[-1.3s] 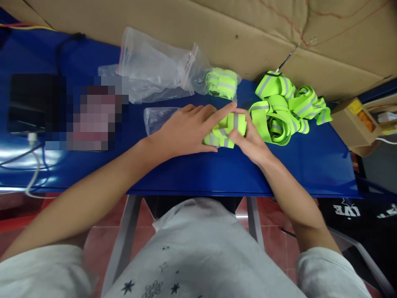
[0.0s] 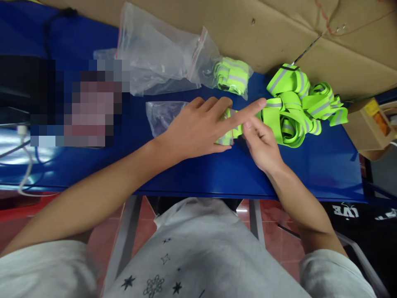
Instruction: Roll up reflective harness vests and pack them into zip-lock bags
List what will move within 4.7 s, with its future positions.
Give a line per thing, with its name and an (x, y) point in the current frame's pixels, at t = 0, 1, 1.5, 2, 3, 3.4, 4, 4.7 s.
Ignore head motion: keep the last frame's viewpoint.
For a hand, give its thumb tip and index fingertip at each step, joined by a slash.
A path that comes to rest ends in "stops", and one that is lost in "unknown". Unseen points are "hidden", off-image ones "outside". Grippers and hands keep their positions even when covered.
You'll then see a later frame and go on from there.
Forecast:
rolled neon reflective vest: (228, 128) (226, 139) (228, 146) (230, 138) (225, 155) (222, 158) (211, 148) (214, 144)
clear zip-lock bag: (175, 118) (217, 136) (225, 142) (230, 140) (225, 151) (223, 153) (212, 141) (215, 137)
left hand: (227, 141)/(253, 106) (225, 159)/(227, 120) (232, 157)/(229, 133) (239, 122)/(243, 117) (237, 112)/(242, 124) (232, 120)/(238, 129) (224, 98)/(226, 121) (216, 94)/(231, 103)
right hand: (242, 124)/(230, 127) (238, 132)/(233, 108) (243, 123)/(236, 121) (259, 115)/(251, 104) (238, 131)/(233, 130) (259, 111)/(255, 132) (249, 116)/(246, 126) (251, 117)/(253, 125)

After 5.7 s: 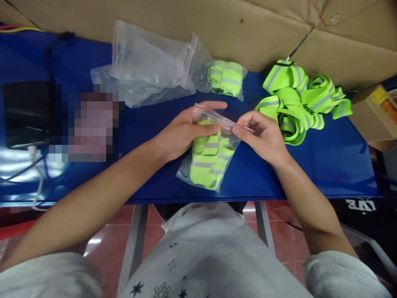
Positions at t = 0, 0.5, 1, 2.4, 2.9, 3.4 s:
rolled neon reflective vest: (210, 156) (210, 157) (212, 158) (218, 159) (217, 163) (215, 169)
clear zip-lock bag: (209, 150) (209, 151) (210, 153) (216, 157) (214, 160) (212, 164)
left hand: (225, 129)/(226, 107) (224, 122)/(223, 125) (224, 121)/(224, 125) (220, 115)/(220, 125) (226, 126)/(223, 127) (229, 135)/(225, 135)
right hand: (231, 129)/(238, 129) (229, 132)/(235, 130) (231, 129)/(235, 132) (230, 131)/(233, 134) (228, 132)/(231, 134) (227, 136)/(229, 140)

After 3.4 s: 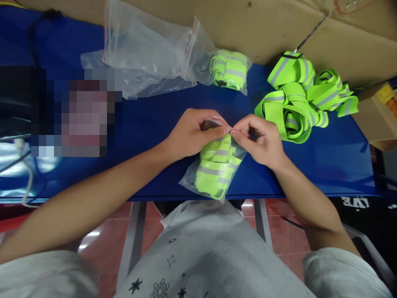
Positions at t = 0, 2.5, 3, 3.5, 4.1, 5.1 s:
rolled neon reflective vest: (216, 166) (215, 137) (215, 137) (221, 138) (273, 25) (227, 18)
clear zip-lock bag: (214, 161) (215, 134) (215, 134) (221, 133) (275, 16) (224, 6)
clear zip-lock bag: (146, 38) (146, 38) (146, 38) (146, 38) (163, 49) (190, 59)
right hand: (230, 133)/(232, 136) (228, 134)/(227, 114) (227, 134)/(226, 114) (217, 137)/(240, 101) (274, 82)/outside (227, 104)/(239, 63)

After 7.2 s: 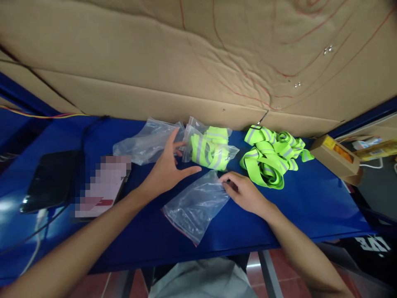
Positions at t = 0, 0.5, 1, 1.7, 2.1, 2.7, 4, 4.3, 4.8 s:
rolled neon reflective vest: (210, 152) (206, 117) (202, 125) stops
clear zip-lock bag: (208, 149) (203, 116) (200, 126) stops
clear zip-lock bag: (196, 206) (197, 211) (200, 218) (189, 206) (191, 182) (190, 184) (182, 175) stops
loose neon reflective harness vest: (264, 166) (264, 166) (264, 166) (264, 166) (261, 167) (275, 179) (259, 204) (244, 202) (235, 205)
left hand: (199, 166)/(180, 132) (195, 113)/(189, 117) (204, 190)/(211, 173) (189, 165)/(186, 169) (186, 165)/(182, 156) (207, 194)/(205, 178) (229, 219)/(232, 197) (203, 233)/(217, 228) (214, 250)/(223, 233)
right hand: (224, 185)/(219, 185) (224, 187)/(217, 186) (223, 183)/(217, 180) (225, 181)/(224, 174) (267, 170)/(267, 159) (293, 191)/(290, 175) (276, 186)/(278, 175) (279, 196)/(299, 176) (230, 198)/(223, 192)

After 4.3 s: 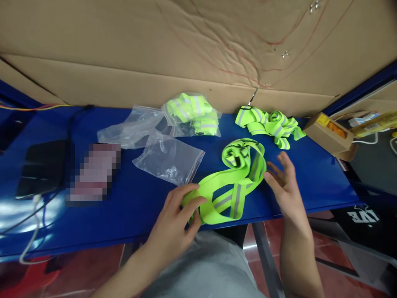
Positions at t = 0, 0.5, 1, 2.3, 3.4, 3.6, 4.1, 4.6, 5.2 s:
loose neon reflective harness vest: (233, 180) (226, 185) (229, 194) (211, 200) (202, 194) (192, 197) (185, 198) (197, 194) (200, 197)
left hand: (193, 209)/(205, 203) (206, 225)/(214, 210) (163, 221)/(178, 211) (114, 213)/(114, 209) (165, 240)/(176, 233) (256, 239)/(263, 228) (237, 191)/(246, 191) (251, 188)/(252, 189) (249, 189)/(253, 187)
right hand: (267, 173)/(287, 153) (219, 178)/(213, 174) (284, 168)/(286, 166) (270, 189)/(268, 186) (276, 185)/(277, 170) (266, 185)/(267, 172) (270, 187)/(268, 180) (266, 190)/(262, 187) (269, 206)/(263, 209)

